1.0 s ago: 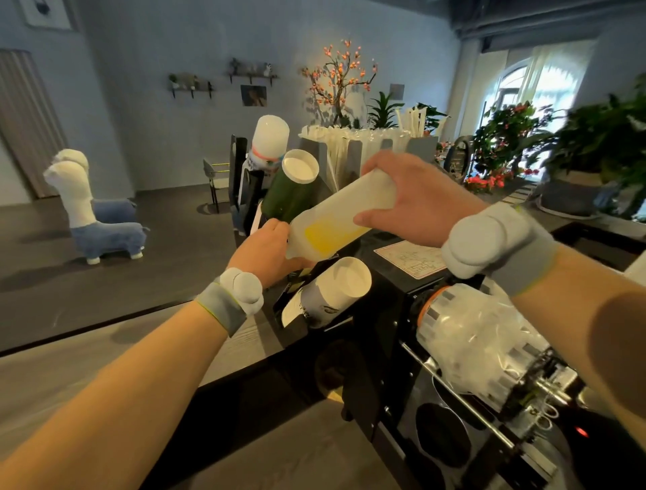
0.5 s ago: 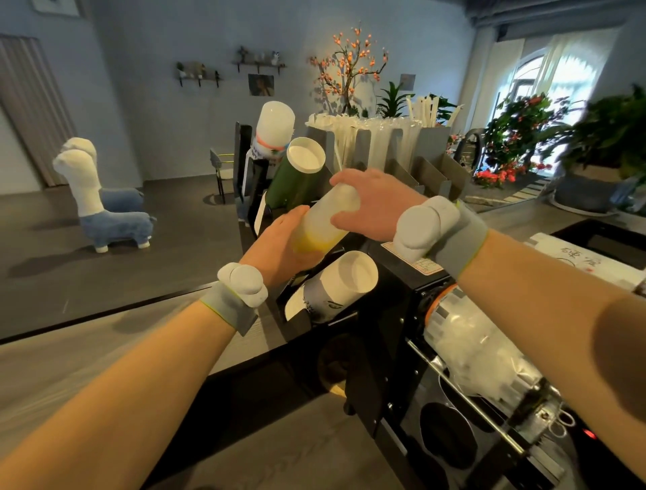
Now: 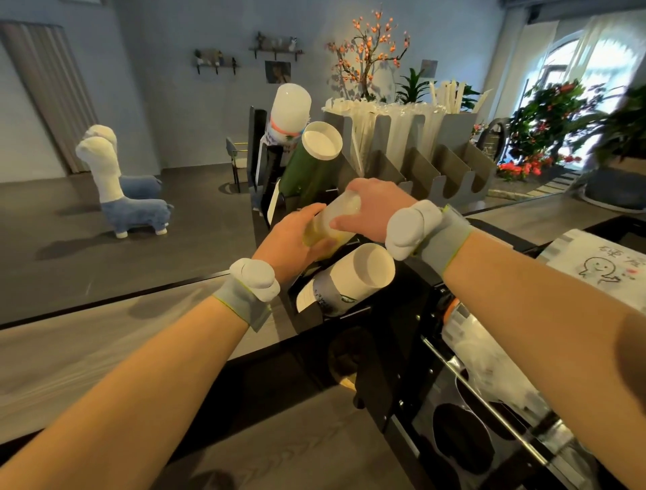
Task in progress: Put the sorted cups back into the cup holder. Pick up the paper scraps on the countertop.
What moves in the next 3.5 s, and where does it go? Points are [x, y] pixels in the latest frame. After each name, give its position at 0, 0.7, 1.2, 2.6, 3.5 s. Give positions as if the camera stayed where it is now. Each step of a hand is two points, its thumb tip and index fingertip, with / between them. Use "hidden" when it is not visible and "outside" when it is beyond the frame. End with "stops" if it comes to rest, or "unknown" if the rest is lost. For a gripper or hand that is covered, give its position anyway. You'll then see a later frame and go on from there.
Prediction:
stack of translucent cups with yellow print: [332, 223] [300, 246] stops
left hand: [335, 236]/[326, 205] [256, 271]/[254, 250] outside outside outside
right hand: [332, 220]/[352, 203] [267, 212]/[287, 177] [121, 489]/[141, 463] outside outside

